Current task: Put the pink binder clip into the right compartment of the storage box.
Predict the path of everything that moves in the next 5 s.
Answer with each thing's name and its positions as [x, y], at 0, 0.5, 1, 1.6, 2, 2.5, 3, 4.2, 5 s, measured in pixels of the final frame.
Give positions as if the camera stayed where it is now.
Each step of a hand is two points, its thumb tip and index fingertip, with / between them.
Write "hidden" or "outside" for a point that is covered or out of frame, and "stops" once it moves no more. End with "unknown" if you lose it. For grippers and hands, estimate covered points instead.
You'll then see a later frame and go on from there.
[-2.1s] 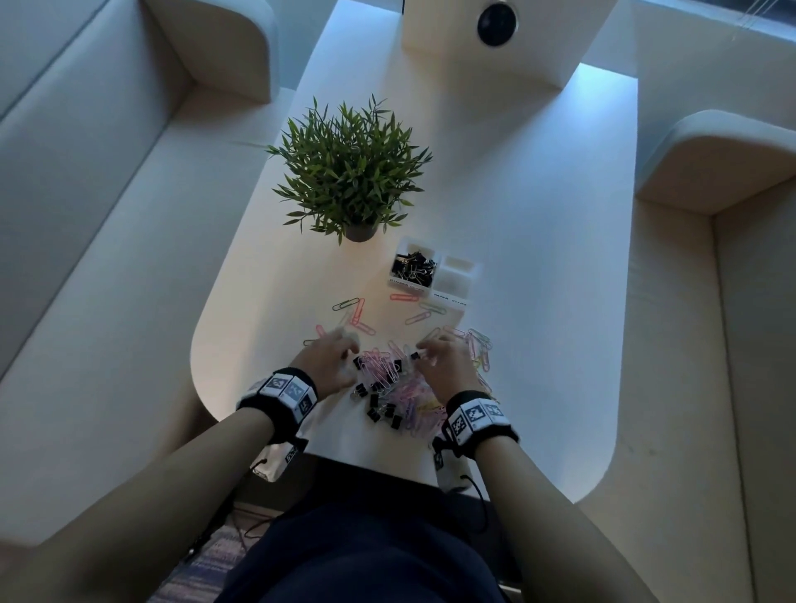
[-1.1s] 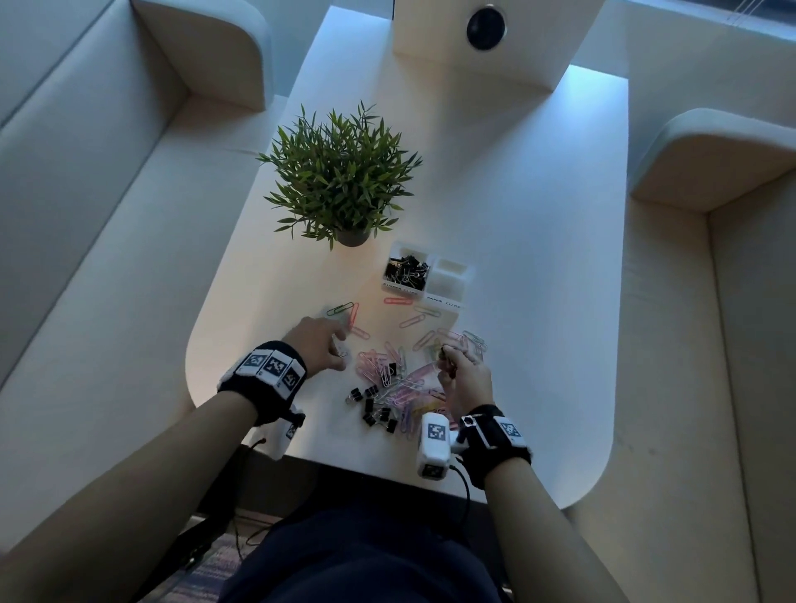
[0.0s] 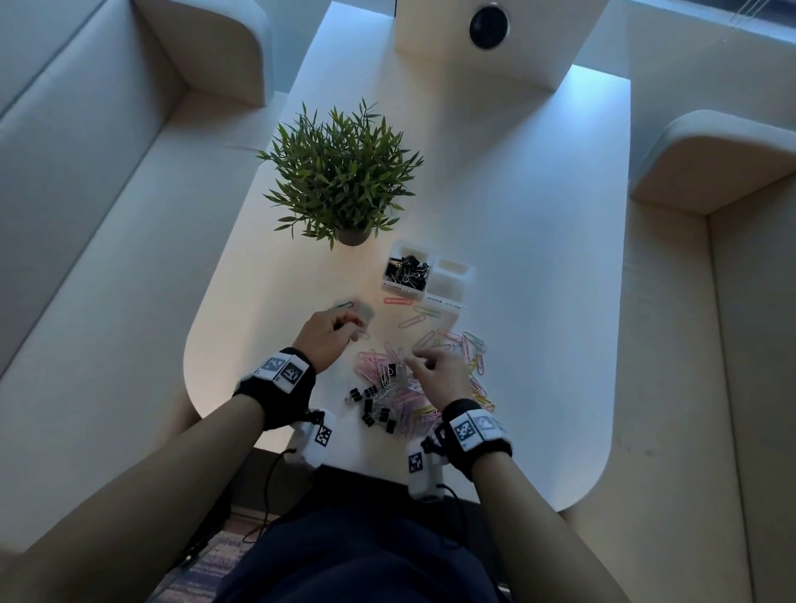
black binder clip: [392, 370] [392, 370] [392, 370] [392, 370] [392, 370] [389, 375] [416, 360] hidden hidden
pair of black binder clips: [363, 393] [363, 393] [363, 393] [362, 389] [360, 391] [357, 393] [339, 352] hidden hidden
left hand: [356, 332]/[365, 331] [404, 266]/[413, 248] [376, 262]/[396, 237] [359, 401]/[371, 382] [328, 366]/[344, 374] [363, 399]/[372, 392] [345, 344]/[363, 343] [412, 234]/[427, 237] [366, 437]/[378, 416]
right hand: [410, 357]/[411, 357] [440, 288]/[429, 286] [426, 270]/[403, 252] [402, 378]/[388, 365] [413, 364]/[407, 357] [394, 380]/[388, 369] [398, 365]/[401, 355] [457, 287]/[446, 265] [390, 433]/[385, 418]

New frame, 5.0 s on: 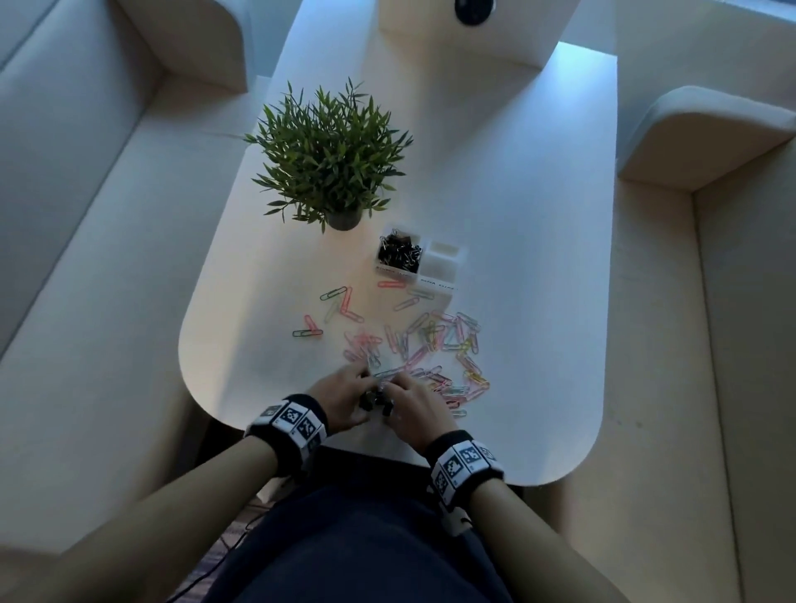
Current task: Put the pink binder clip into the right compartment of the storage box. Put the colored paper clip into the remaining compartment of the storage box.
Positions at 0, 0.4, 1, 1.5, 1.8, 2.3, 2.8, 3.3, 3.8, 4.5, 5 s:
bunch of black binder clips: [377, 399] [374, 380] [368, 366] [381, 276] [416, 261] [401, 252] hidden hidden hidden hidden hidden
black binder clip: hidden hidden hidden hidden hidden [376, 313] [370, 328] [404, 248] hidden hidden hidden
small bunch of colored paper clips: [456, 332] [456, 332] [456, 332] [456, 332] [456, 332] [456, 332] [448, 327] [449, 327] [447, 327] [450, 300] [434, 255]
left hand: [365, 417]/[375, 397] [360, 392]/[364, 381] [358, 363]/[364, 359] [389, 263]/[397, 264] [409, 251]/[420, 252] [358, 281]/[361, 255] [373, 333]/[378, 317] [401, 255]/[410, 244] [397, 241]/[424, 223] [297, 352]/[301, 348] [297, 371]/[308, 345]
right hand: [388, 413]/[383, 399] [398, 395]/[399, 388] [367, 377]/[362, 359] [423, 307]/[423, 293] [452, 338]/[445, 327] [455, 349]/[478, 315] [448, 341]/[454, 331] [452, 336]/[449, 336] [456, 334]/[448, 339] [449, 310]/[447, 306] [451, 256]/[443, 258]

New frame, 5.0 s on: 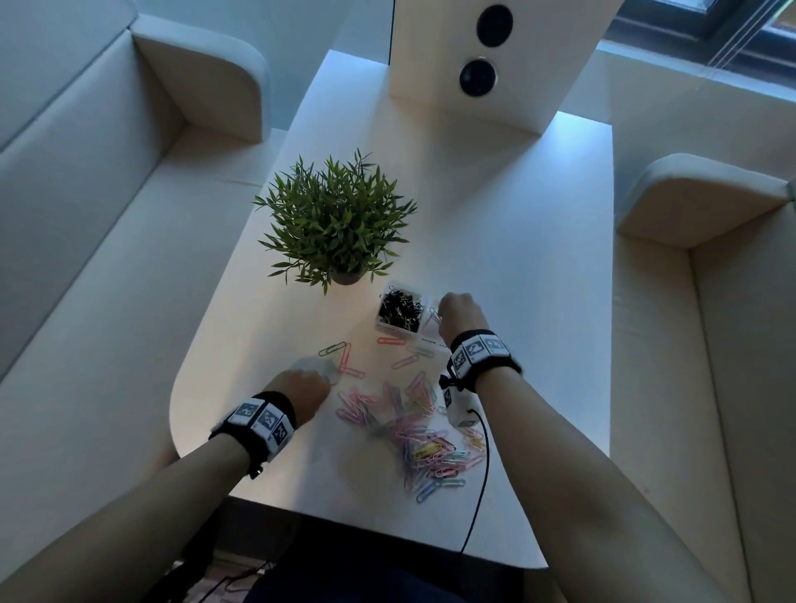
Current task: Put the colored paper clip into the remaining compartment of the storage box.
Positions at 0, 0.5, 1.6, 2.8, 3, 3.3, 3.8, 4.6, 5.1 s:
small bunch of pink and yellow paper clips: [470, 439] [470, 439] [455, 419] [440, 325] hidden hidden hidden hidden hidden
small bunch of red and green paper clips: [342, 358] hidden [351, 351] [355, 366] [354, 368] [386, 335] [438, 322] [440, 326] hidden
left hand: [291, 433]/[303, 404] [413, 351]/[410, 343] [343, 352]/[340, 348] [326, 385]/[339, 375] [325, 387]/[338, 376] [375, 344]/[377, 340] [431, 316]/[436, 310] [335, 425]/[342, 418] [331, 406]/[345, 398]
right hand: [452, 317]/[445, 319] [471, 410]/[473, 392] [460, 423]/[458, 429] [404, 379]/[395, 357] [396, 382]/[387, 362] [408, 385]/[406, 388] [423, 387]/[409, 383] [434, 414]/[430, 397] [438, 402]/[433, 403]

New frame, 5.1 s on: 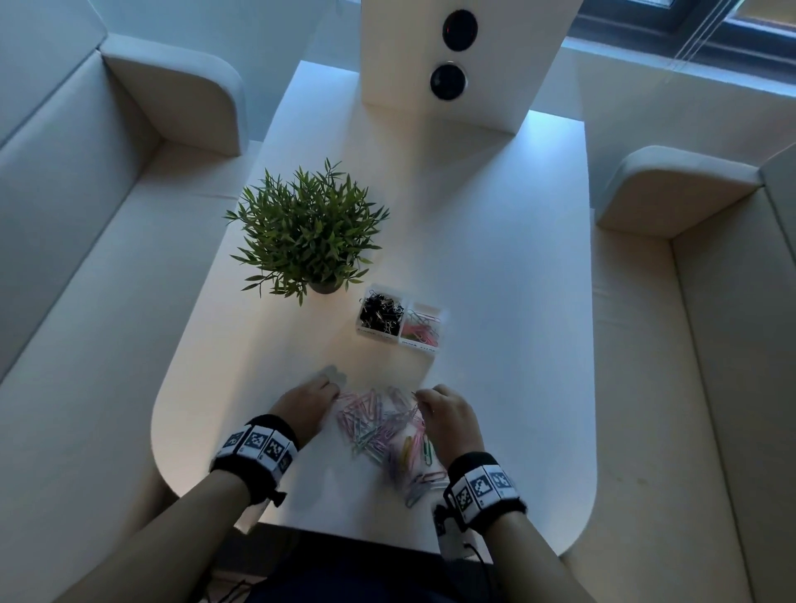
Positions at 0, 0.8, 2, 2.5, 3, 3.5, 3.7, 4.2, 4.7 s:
small bunch of colored paper clips: [337, 397] [401, 319] [421, 327] hidden hidden hidden hidden hidden hidden
small bunch of colored paper clips: hidden hidden [425, 413] [435, 324] [420, 327] hidden hidden hidden hidden
small bunch of colored paper clips: hidden hidden hidden hidden hidden [416, 394] [437, 343] [424, 327] hidden
left hand: [316, 417]/[329, 408] [400, 325]/[400, 324] [337, 409]/[347, 401] [346, 392]/[348, 390] [329, 420]/[341, 405] [342, 397]/[354, 382] [348, 399]/[349, 394] [402, 347]/[404, 343] [386, 397]/[381, 369]
right hand: [422, 407]/[417, 408] [451, 337]/[449, 328] [445, 426]/[433, 425] [448, 336]/[438, 336] [405, 432]/[392, 391] [425, 396]/[415, 399] [446, 348]/[438, 348] [452, 341]/[453, 325] [426, 419]/[421, 419]

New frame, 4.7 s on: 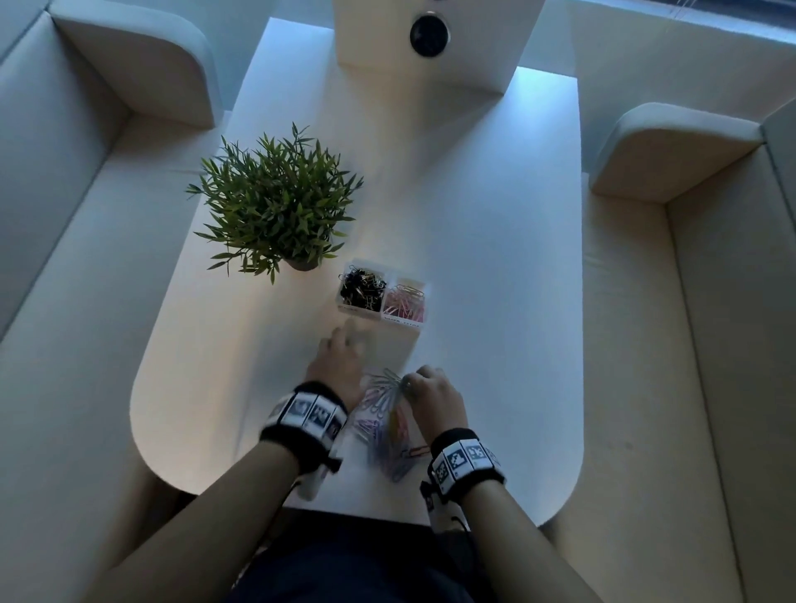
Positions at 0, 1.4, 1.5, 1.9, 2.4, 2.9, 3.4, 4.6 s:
small bunch of colored paper clips: hidden hidden hidden hidden [380, 377] [381, 373] [427, 300] hidden
left hand: [369, 374]/[363, 346] [367, 353]/[370, 350] [389, 320]/[395, 321] [428, 294]/[420, 287] [364, 418]/[365, 380] [351, 384]/[361, 375] [358, 398]/[357, 379] [405, 305]/[400, 305]
right hand: [412, 395]/[406, 394] [447, 334]/[445, 323] [446, 367]/[443, 356] [410, 405]/[410, 381] [396, 397]/[379, 370] [400, 391]/[393, 393] [441, 304]/[434, 312] [418, 422]/[415, 414]

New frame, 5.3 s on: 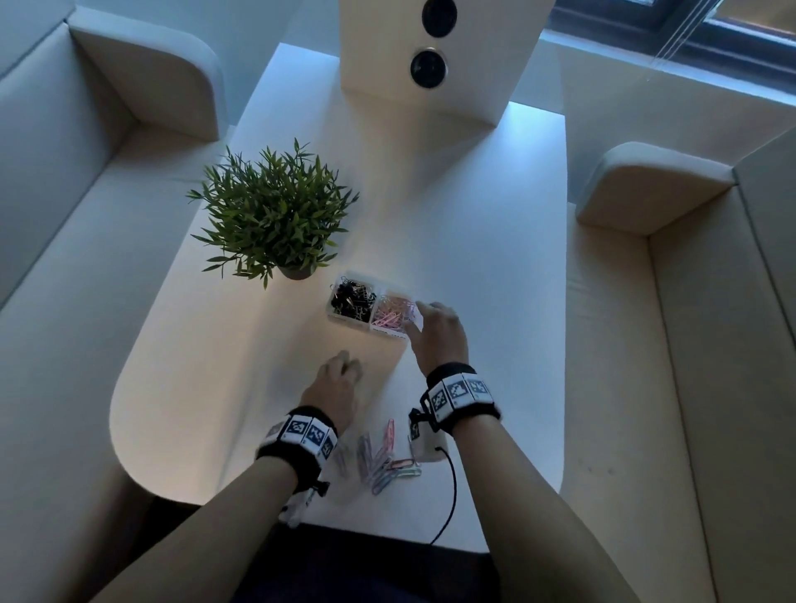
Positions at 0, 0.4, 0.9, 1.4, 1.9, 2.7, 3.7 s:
heap of colored paper clips: [382, 459] [382, 459] [358, 404] [361, 397] [358, 394] [382, 321] [394, 315]
left hand: [353, 398]/[358, 368] [361, 481]/[343, 390] [360, 422]/[356, 368] [353, 393]/[358, 386] [321, 406]/[330, 395] [373, 329]/[369, 331] [332, 403]/[333, 402]
right hand: [408, 320]/[415, 311] [402, 498]/[412, 430] [392, 417]/[384, 383] [367, 413]/[365, 405] [379, 407]/[372, 399] [425, 317]/[428, 309] [356, 420]/[345, 419]

